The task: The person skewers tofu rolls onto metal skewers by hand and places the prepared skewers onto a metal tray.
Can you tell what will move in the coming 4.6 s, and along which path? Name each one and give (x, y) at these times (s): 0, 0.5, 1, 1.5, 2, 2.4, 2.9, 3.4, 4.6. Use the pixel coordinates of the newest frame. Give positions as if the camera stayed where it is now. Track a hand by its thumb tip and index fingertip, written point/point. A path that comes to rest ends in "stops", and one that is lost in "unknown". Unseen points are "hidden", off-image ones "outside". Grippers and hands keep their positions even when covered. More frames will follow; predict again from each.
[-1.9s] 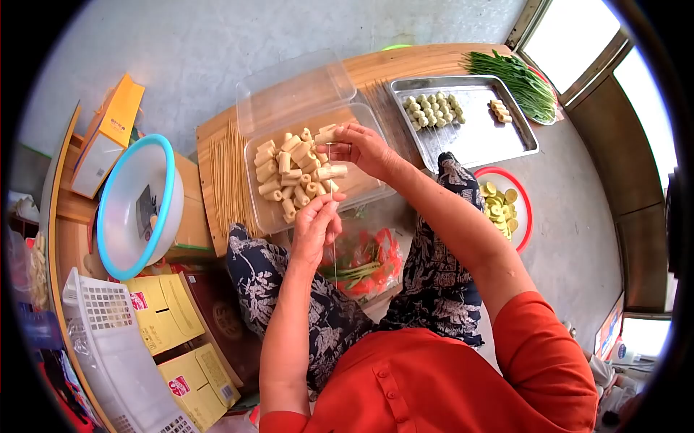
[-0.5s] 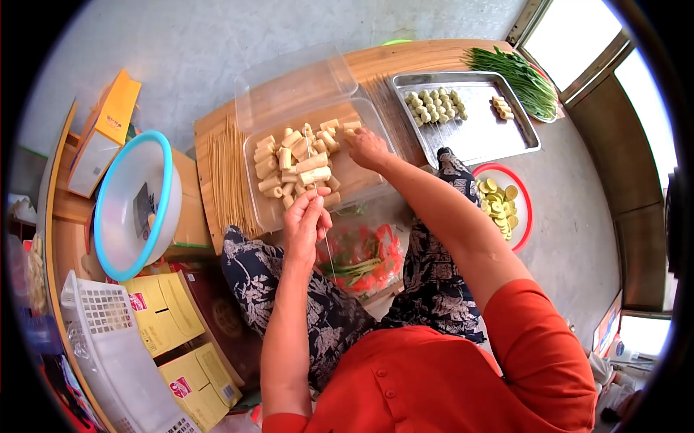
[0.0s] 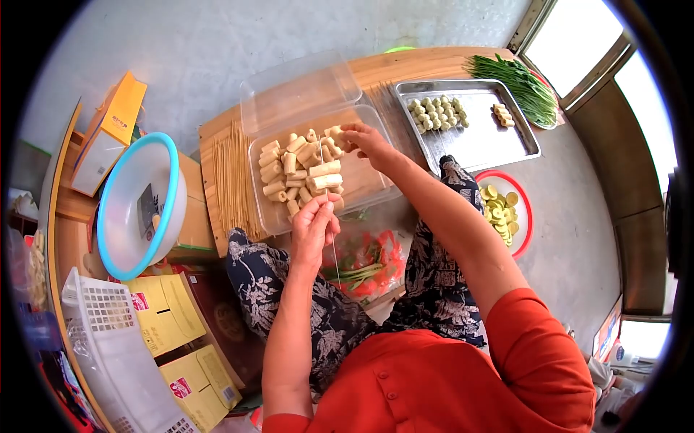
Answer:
thin metal skewer: (331, 220) (336, 217) (343, 215) (341, 215) (341, 217) (339, 218) (338, 219) (336, 219) (296, 217)
beige tofu roll: (326, 182) (334, 182) (343, 183) (341, 183) (342, 184) (340, 184) (337, 184) (332, 184) (285, 189)
beige tofu roll: (324, 169) (333, 169) (342, 170) (340, 170) (341, 171) (339, 171) (336, 171) (330, 172) (279, 179)
beige tofu roll: (335, 132) (342, 130) (340, 131) (339, 130) (338, 132) (337, 136) (334, 143) (328, 160) (273, 169)
right hand: (342, 136)/(341, 135) (348, 132)/(347, 122) (346, 135)/(345, 124) (346, 131)/(347, 125) (349, 129)/(346, 127) (346, 133)/(340, 129) (345, 140)/(335, 134) (337, 156)/(326, 151) (325, 156)/(328, 153)

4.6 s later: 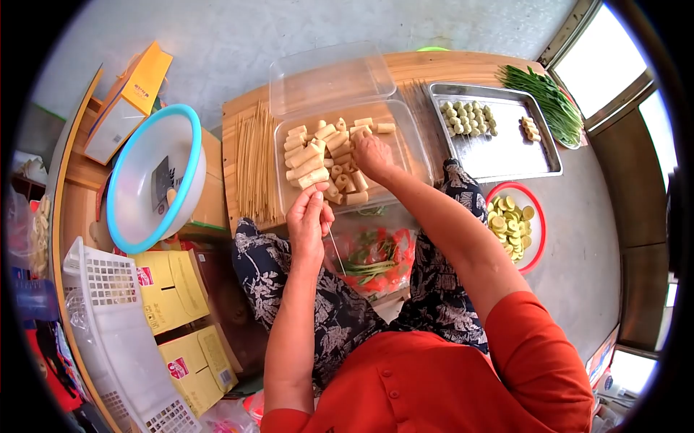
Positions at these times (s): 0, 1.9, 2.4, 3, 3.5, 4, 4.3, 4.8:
thin metal skewer: (321, 208) (362, 212) (360, 213) (359, 214) (358, 211) (361, 209) stops
beige tofu roll: (313, 178) (366, 187) (365, 186) (362, 185) (358, 182) stops
beige tofu roll: (308, 167) (367, 175) (365, 174) (362, 173) (356, 171) stops
beige tofu roll: (303, 156) (367, 164) (365, 163) (362, 161) (357, 157) (361, 155) stops
beige tofu roll: (360, 131) (369, 132) (367, 137) (359, 148) (357, 145) (361, 143) stops
left hand: (318, 193)/(326, 187) (365, 202)/(374, 201) (364, 202)/(373, 200) (361, 200)/(371, 198) stops
right hand: (354, 148)/(357, 145) (378, 127)/(371, 128) (378, 130)/(369, 130) (372, 143)/(361, 139) (356, 162)/(347, 159) (357, 157)/(350, 154) stops

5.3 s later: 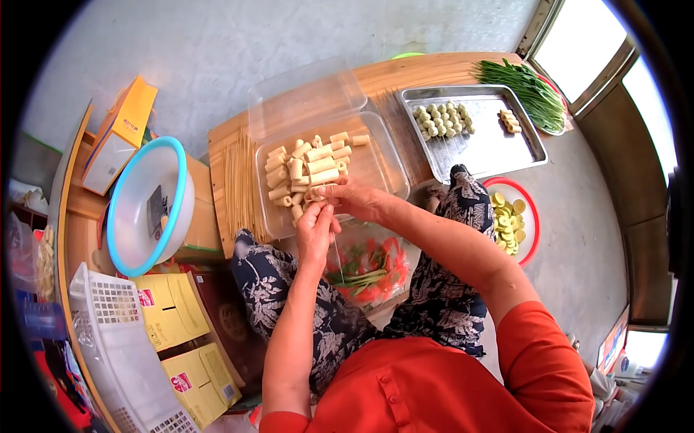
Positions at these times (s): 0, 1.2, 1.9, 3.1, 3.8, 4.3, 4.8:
thin metal skewer: (331, 218) (333, 213) (335, 214) (324, 216) (306, 211) (392, 131) (507, 139)
beige tofu roll: (323, 193) (327, 185) (330, 184) (324, 193) (294, 186) (367, 93) (497, 119)
beige tofu roll: (324, 176) (328, 171) (327, 173) (325, 181) (288, 174) (360, 83) (495, 113)
beige tofu roll: (321, 165) (325, 160) (327, 161) (325, 169) (279, 165) (353, 74) (495, 107)
beige tofu roll: (319, 154) (324, 148) (325, 149) (326, 156) (276, 154) (344, 64) (490, 103)
left hand: (329, 205)/(338, 203) (333, 206)/(343, 204) (333, 205)/(340, 202) (319, 199)/(328, 207) (293, 199)/(297, 198) (321, 199)/(325, 195) (344, 207)/(349, 205)
right hand: (320, 191)/(316, 191) (321, 174)/(314, 178) (327, 164)/(320, 163) (334, 157)/(324, 160) (322, 251)/(320, 249) (407, 163)/(400, 162) (511, 154)/(507, 156)

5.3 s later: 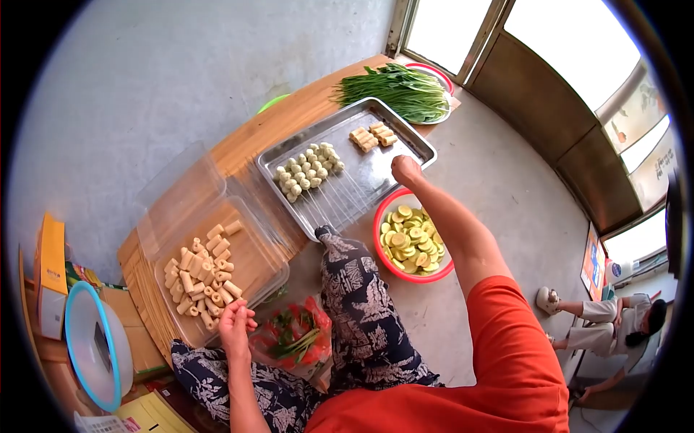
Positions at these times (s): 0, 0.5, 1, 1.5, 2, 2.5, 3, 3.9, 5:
thin metal skewer: hidden hidden hidden hidden (281, 222) (207, 323) (192, 360) hidden (217, 338)
beige tofu roll: hidden hidden (230, 230) (230, 230) (230, 230) (230, 230) (230, 230) (231, 227) (199, 252)
left hand: (241, 307)/(245, 302) (210, 315)/(222, 319) (159, 328)/(171, 332) (171, 335)/(180, 336) (177, 338)/(182, 339) (172, 334)/(176, 323) (160, 340)/(166, 331) unknown
right hand: (397, 167)/(393, 169) (373, 164)/(371, 159) (269, 205)/(270, 206) (275, 221)/(275, 220) (277, 221)/(276, 220) (216, 307)/(220, 307) (218, 274)/(221, 269) (234, 243)/(233, 240) (202, 258)/(197, 249)

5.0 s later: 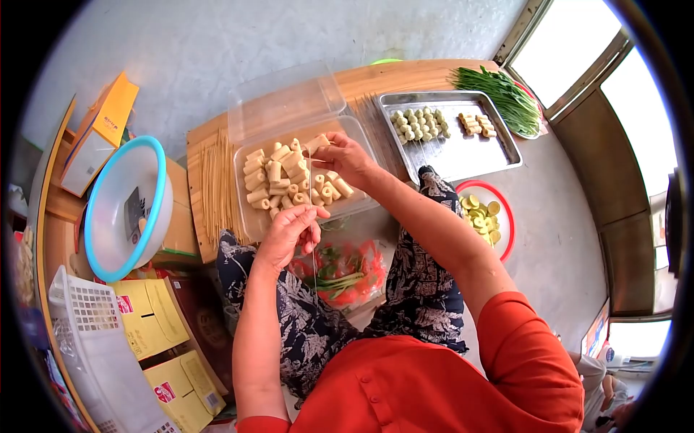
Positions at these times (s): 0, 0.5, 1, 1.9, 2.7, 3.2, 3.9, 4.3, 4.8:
right hand: (321, 148)/(317, 139) (318, 148)/(315, 139) (318, 148)/(316, 138) (314, 152)/(312, 143) (329, 138)/(318, 135) stops

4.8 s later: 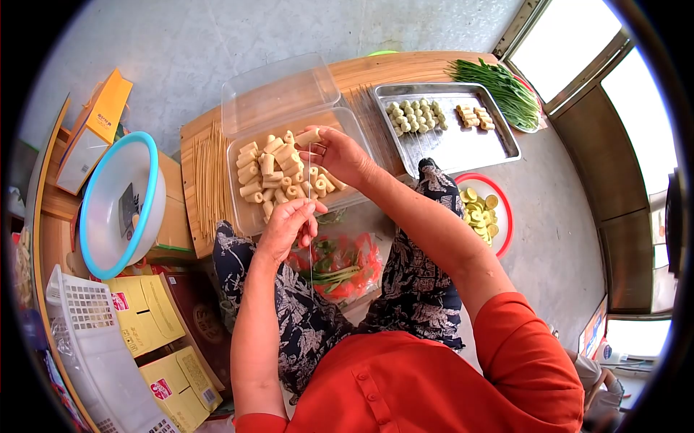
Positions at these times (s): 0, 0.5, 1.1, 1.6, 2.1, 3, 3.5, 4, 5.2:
thin metal skewer: (310, 218) (309, 217) (305, 213) (297, 213) (301, 218) (312, 218) stops
beige tofu roll: (307, 137) (306, 145) (298, 160) (285, 178) (296, 184) (312, 190) (311, 189) (312, 189) (305, 188)
beige tofu roll: hidden hidden hidden (318, 153) (319, 151) (314, 135) (311, 137) (315, 133) (305, 145)
right hand: (323, 129)/(306, 129) (321, 131)/(305, 133) (309, 147)/(294, 148) (332, 162)/(333, 155) (321, 159)/(324, 158) (319, 141)/(317, 132) (318, 141)/(315, 134) (325, 135)/(322, 127) (319, 138)/(310, 137)

